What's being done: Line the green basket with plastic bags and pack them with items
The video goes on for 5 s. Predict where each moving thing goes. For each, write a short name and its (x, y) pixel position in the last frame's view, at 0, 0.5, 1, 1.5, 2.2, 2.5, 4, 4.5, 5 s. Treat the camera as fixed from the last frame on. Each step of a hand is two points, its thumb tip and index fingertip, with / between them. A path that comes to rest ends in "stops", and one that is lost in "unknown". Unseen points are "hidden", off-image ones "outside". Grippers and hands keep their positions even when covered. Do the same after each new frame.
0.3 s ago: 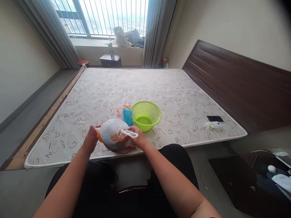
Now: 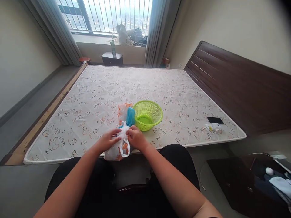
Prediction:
large white shopping bag with orange print: (117, 145) (117, 139) (120, 131) (118, 141) (119, 143) (119, 137) (119, 147) (123, 152) (121, 150)
left hand: (122, 137)/(121, 132) (107, 124)/(106, 126) (116, 128)/(114, 118) (112, 125)/(112, 121) (110, 122)/(113, 126) (102, 120)/(94, 114) unknown
right hand: (129, 134)/(126, 135) (133, 130)/(132, 130) (132, 131)/(129, 130) (128, 134)/(126, 133) (127, 132)/(128, 132) (133, 124)/(132, 128) (125, 133)/(120, 125) (130, 128)/(125, 121) (131, 125)/(127, 127)

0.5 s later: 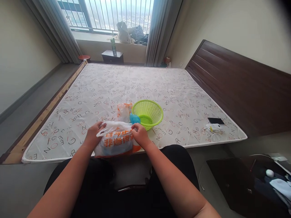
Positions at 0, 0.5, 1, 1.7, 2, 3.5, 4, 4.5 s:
large white shopping bag with orange print: (116, 139) (119, 131) (117, 141) (118, 144) (118, 137) (118, 148) (121, 153) (120, 151)
left hand: (106, 124)/(105, 126) (115, 128)/(114, 118) (111, 125)/(112, 121) (109, 122)/(112, 126) (101, 120)/(92, 114) unknown
right hand: (133, 130)/(131, 130) (131, 131)/(128, 130) (128, 134)/(125, 134) (126, 133)/(128, 132) (132, 124)/(132, 128) (124, 133)/(119, 125) (129, 129)/(124, 121) (131, 125)/(126, 127)

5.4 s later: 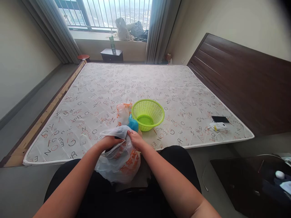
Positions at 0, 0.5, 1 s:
black plastic bag: (114, 143) (103, 133) hidden
left hand: (123, 139)/(122, 134) (94, 122)/(103, 122) unknown
right hand: (126, 130)/(123, 131) (114, 149)/(116, 141) unknown

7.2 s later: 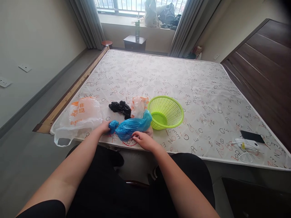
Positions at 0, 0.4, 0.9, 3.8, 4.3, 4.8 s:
black plastic bag: (121, 108) (121, 108) (121, 108) (139, 119) (151, 121) (146, 131)
small blue drawstring plastic bag: (114, 127) (116, 103) (125, 109) hidden (121, 102) (140, 114)
left hand: (111, 130)/(113, 124) (112, 106)/(108, 100) (126, 118)/(125, 110) unknown
right hand: (133, 137)/(132, 138) (134, 140)/(132, 140) (136, 140)/(136, 139) (146, 123)/(145, 119) (159, 126)/(159, 124) (156, 122)/(148, 123)

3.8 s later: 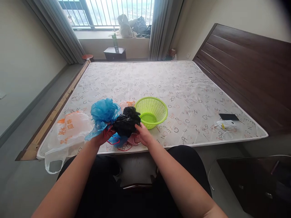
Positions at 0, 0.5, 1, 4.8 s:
black plastic bag: (126, 122) (137, 122) (136, 132) (129, 137)
small blue drawstring plastic bag: hidden (103, 109) (126, 118) hidden
right hand: (133, 125)/(133, 121) (146, 125)/(146, 123) (142, 121)/(136, 124) (145, 132)/(142, 127)

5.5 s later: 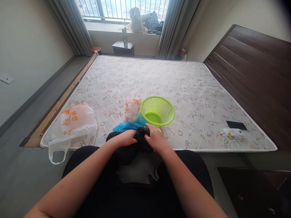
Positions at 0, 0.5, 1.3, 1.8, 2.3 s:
black plastic bag: (130, 144) (127, 157) (131, 151) (134, 147) (133, 142)
left hand: (137, 141)/(138, 141) (139, 142)/(141, 141) (131, 136)/(132, 137) (131, 135)/(137, 133) (130, 135)/(137, 131)
right hand: (147, 134)/(145, 124) (135, 148)/(132, 130) (134, 138)/(135, 137) (136, 144)/(135, 145) (135, 146)/(135, 137)

